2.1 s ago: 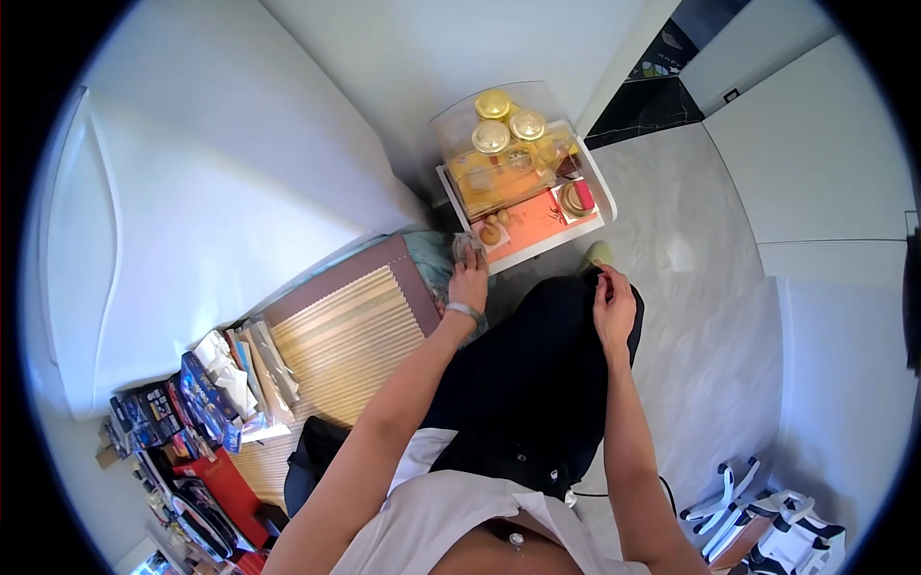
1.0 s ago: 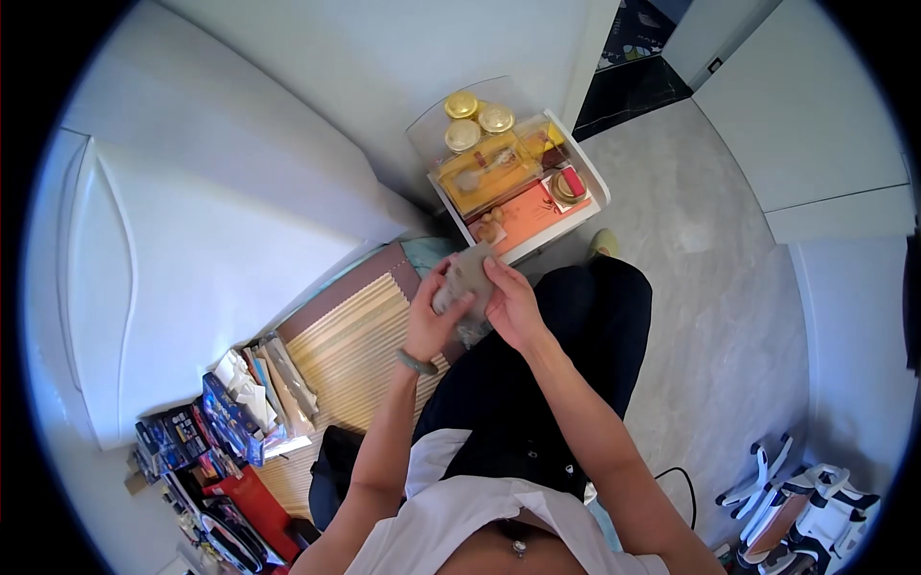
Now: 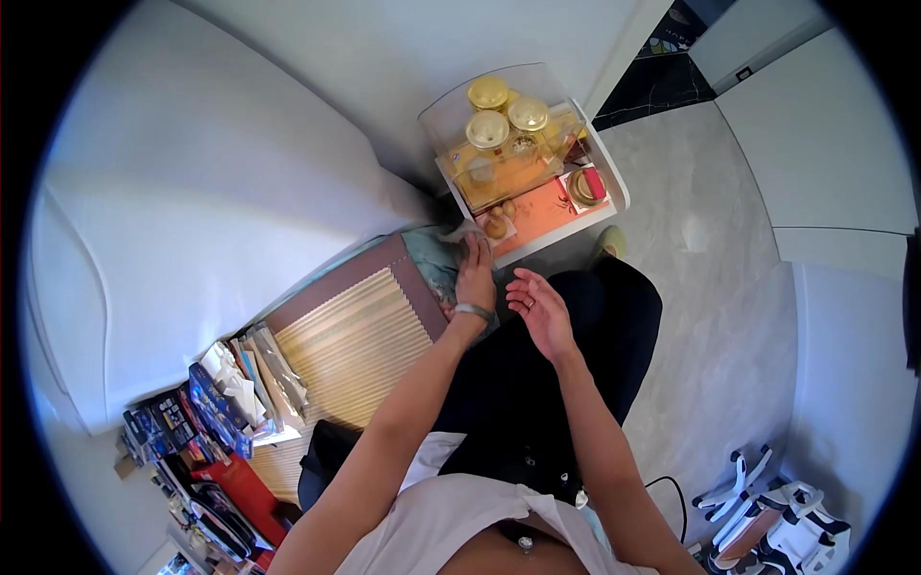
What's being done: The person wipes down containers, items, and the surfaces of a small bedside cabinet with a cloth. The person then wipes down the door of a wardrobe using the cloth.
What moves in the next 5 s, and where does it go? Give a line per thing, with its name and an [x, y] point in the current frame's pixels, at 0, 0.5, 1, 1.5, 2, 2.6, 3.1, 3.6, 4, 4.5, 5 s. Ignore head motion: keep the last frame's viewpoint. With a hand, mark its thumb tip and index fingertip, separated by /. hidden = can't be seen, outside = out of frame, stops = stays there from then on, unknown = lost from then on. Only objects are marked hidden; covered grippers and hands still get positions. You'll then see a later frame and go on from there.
grey-beige cleaning cloth: [460, 234] [499, 296] [517, 286] [650, 154] [561, 103] [618, 172] [617, 219] [584, 245] [621, 216] [596, 229] [514, 266]
left hand: [482, 272]/[482, 238] [498, 297]/[495, 284] [513, 308]/[519, 277] [482, 261]/[483, 250] [489, 252]/[480, 248] stops
right hand: [535, 282]/[517, 272] [525, 295]/[519, 272] [531, 277]/[527, 258] [662, 148]/[666, 139] [575, 116]/[559, 103] [623, 176]/[623, 161] [620, 222]/[624, 214] [592, 237]/[596, 228] [617, 224]/[621, 211] [600, 236]/[600, 220] [524, 272]/[524, 260]

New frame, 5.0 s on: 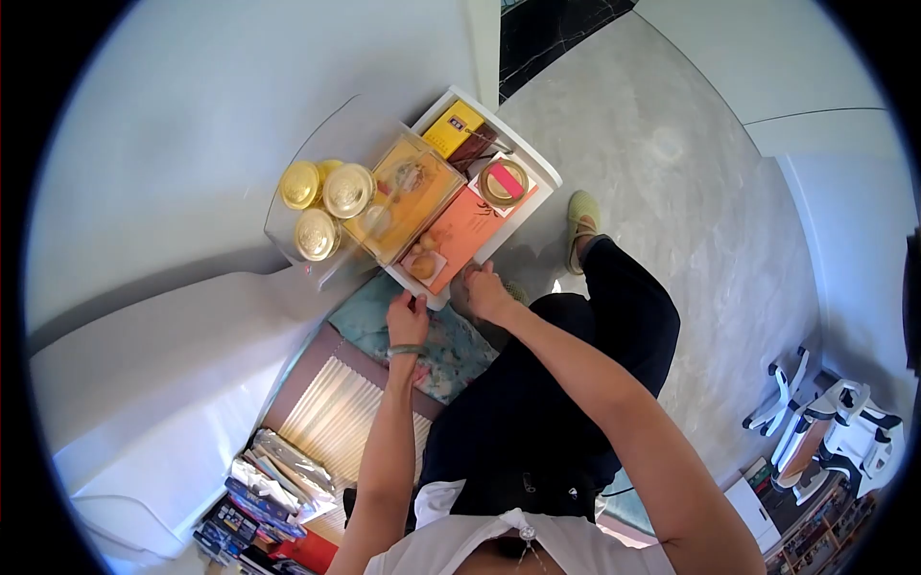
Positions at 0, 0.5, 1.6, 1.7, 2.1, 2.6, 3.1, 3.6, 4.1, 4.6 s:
grey-beige cleaning cloth: [460, 292] [518, 255] [549, 245] [549, 244] [567, 236] [580, 223] [575, 219] [579, 217] stops
long orange box topped with a brass bowl and gourd: [463, 227] [463, 227] [480, 238] [480, 236] [489, 241] stops
thin metal incense tools: [486, 141] [486, 141] [486, 141] [486, 141] [503, 153] [492, 157] [419, 134] [424, 123] [456, 133] [456, 133]
left hand: [423, 294]/[415, 299] [460, 298]/[451, 295] [466, 271]/[474, 267] [474, 272]/[484, 272] [493, 161]/[493, 152] [479, 158]/[483, 146] [458, 132]/[445, 130] [451, 122]/[439, 117] [480, 171]/[473, 173] [479, 173]/[474, 174]
right hand: [473, 295]/[470, 280] [529, 242]/[528, 213] [553, 227]/[549, 196] [557, 230]/[551, 197] [583, 232]/[580, 210] [599, 219]/[592, 194] [595, 213]/[586, 191] stops

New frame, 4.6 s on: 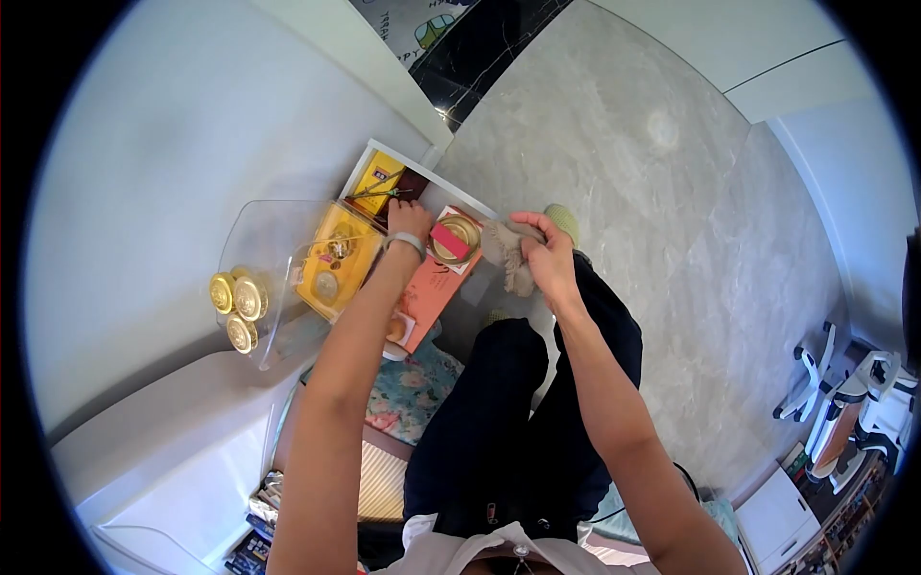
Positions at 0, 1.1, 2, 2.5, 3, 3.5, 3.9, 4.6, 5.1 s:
grey-beige cleaning cloth: [508, 250] [506, 254] [514, 255] [542, 245] [521, 234] [426, 209] [429, 200] [445, 207] [444, 211]
long orange box topped with a brass bowl and gourd: [427, 290] [427, 290] [435, 282] [436, 287] [415, 323] [383, 369] [377, 374] [374, 376] [373, 381]
left hand: [417, 219]/[415, 221] [424, 227]/[415, 217] [446, 308]/[407, 269] [446, 318]/[409, 277] [427, 352]/[383, 310] [393, 399]/[345, 354] [392, 402]/[338, 358] [390, 405]/[335, 360] [386, 407]/[332, 363]
right hand: [524, 242]/[514, 217] [523, 244]/[514, 228] [532, 240]/[521, 226] [566, 228]/[556, 208] [536, 236]/[537, 205] [436, 229]/[430, 199] [434, 215]/[431, 191] [443, 225]/[447, 202] [441, 240]/[441, 203]

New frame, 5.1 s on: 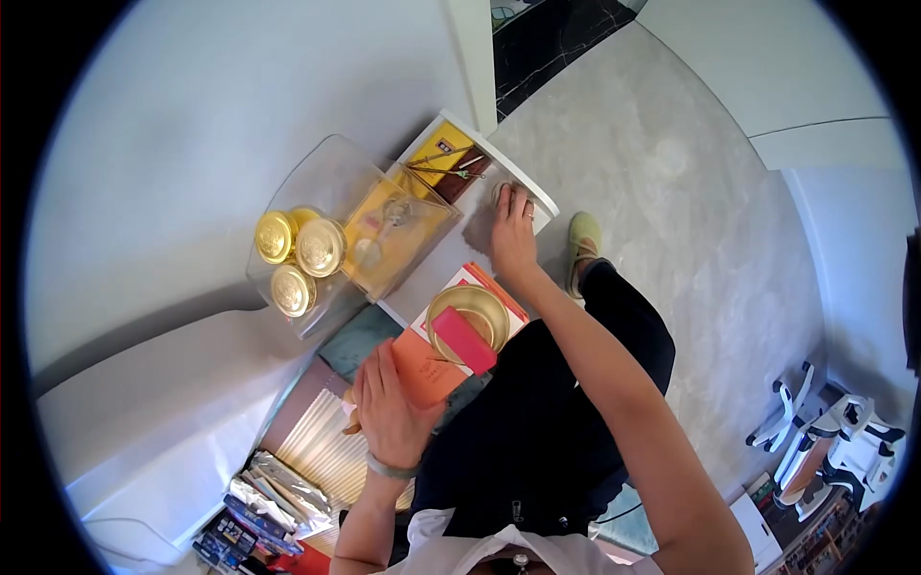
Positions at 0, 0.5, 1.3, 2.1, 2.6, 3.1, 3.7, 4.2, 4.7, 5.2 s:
grey-beige cleaning cloth: [505, 198] [482, 208] [528, 212] [503, 215] [451, 268] [442, 307] [482, 231] [530, 221] [481, 227] [481, 293]
long orange box topped with a brass bowl and gourd: [427, 364] [430, 364] [422, 373] [414, 389] [409, 406] [407, 413] [406, 404] [414, 405] [416, 416] [421, 406]
left hand: [437, 393]/[388, 339] [435, 397]/[390, 340] [433, 402]/[386, 350] [425, 413]/[375, 365] [417, 437]/[369, 384] [416, 443]/[367, 391] [415, 437]/[366, 384] [420, 439]/[374, 384] [423, 449]/[375, 395] [428, 441]/[384, 386]
right hand: [496, 227]/[505, 190] [480, 234]/[467, 210] [522, 240]/[515, 209] [491, 255]/[485, 212] [447, 296]/[435, 267] [444, 324]/[433, 314] [489, 253]/[472, 229] [528, 251]/[534, 237] [493, 262]/[479, 230] [479, 308]/[479, 303]

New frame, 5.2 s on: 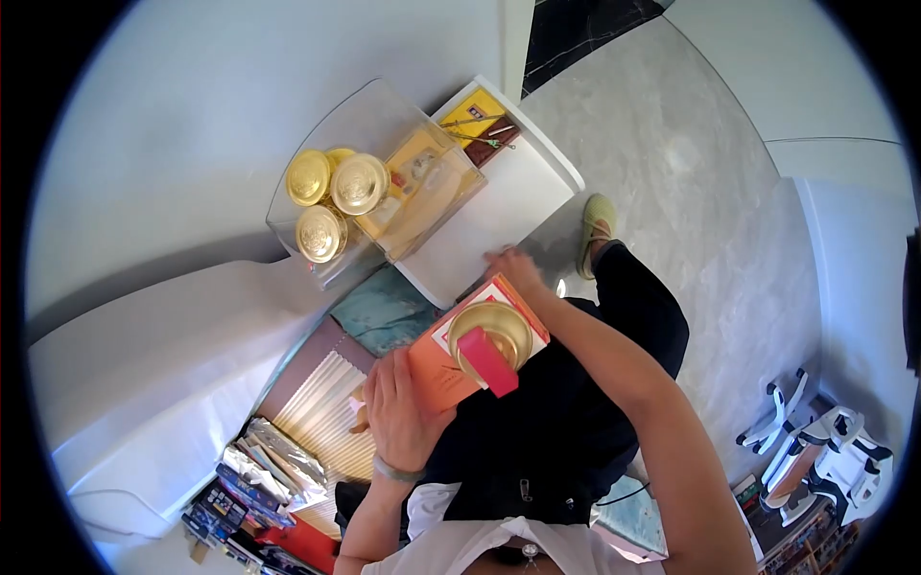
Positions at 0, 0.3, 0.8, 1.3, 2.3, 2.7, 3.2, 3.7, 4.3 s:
grey-beige cleaning cloth: [498, 263] [594, 245] [617, 242] [620, 235] [581, 177] [581, 233] [591, 232] [647, 217] [718, 217]
long orange box topped with a brass bowl and gourd: [440, 369] [486, 304] [502, 234] [489, 221] [488, 217] [480, 224] stops
left hand: [443, 408]/[405, 346] [483, 343]/[452, 280] [505, 270]/[481, 214] [498, 252]/[469, 203] [505, 254]/[479, 207] [512, 292]/[498, 259] [604, 378]/[599, 368] [599, 466]/[584, 439] [695, 448]/[680, 435]
right hand: [496, 277]/[495, 272] [602, 249]/[596, 245] [638, 243]/[629, 230] [637, 241]/[629, 226] [593, 209]/[587, 184] [591, 241]/[589, 228] [610, 229]/[608, 209] [660, 230]/[657, 215] [727, 221]/[717, 215]

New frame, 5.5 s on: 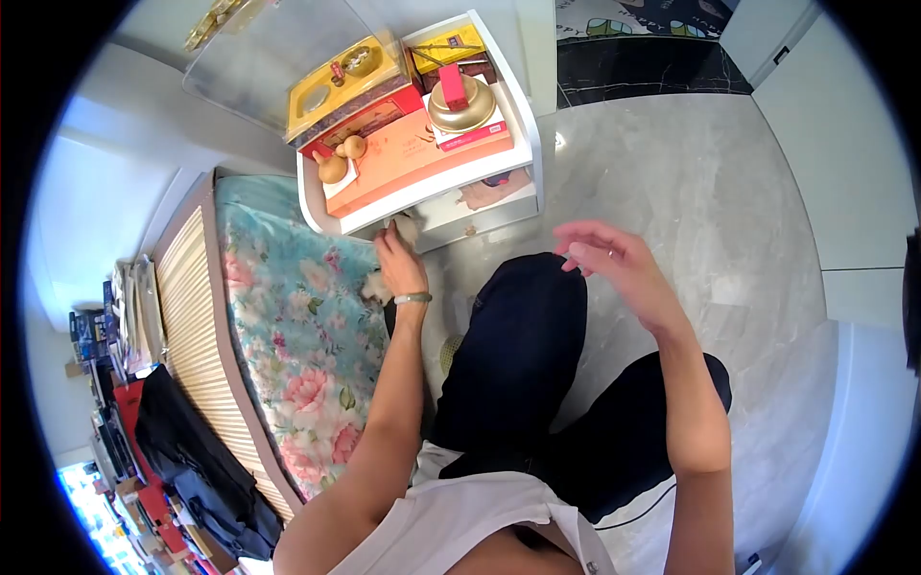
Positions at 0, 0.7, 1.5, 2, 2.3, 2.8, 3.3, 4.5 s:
grey-beige cleaning cloth: [397, 244] [454, 215] [544, 274] [604, 248] [597, 247] [488, 205] [466, 208] [456, 291]
left hand: [407, 249]/[394, 224] [438, 233]/[443, 207] [531, 263]/[546, 237] [470, 201]/[487, 181] [489, 219]/[499, 195] [506, 213]/[514, 189] [489, 220]/[490, 190] [450, 293]/[463, 274]
right hand: [577, 247]/[559, 234] [557, 272]/[541, 259] [557, 257]/[549, 218] [621, 223]/[613, 206] [614, 228]/[610, 203] [595, 230]/[580, 215] [594, 238]/[577, 227] [585, 240]/[565, 232]

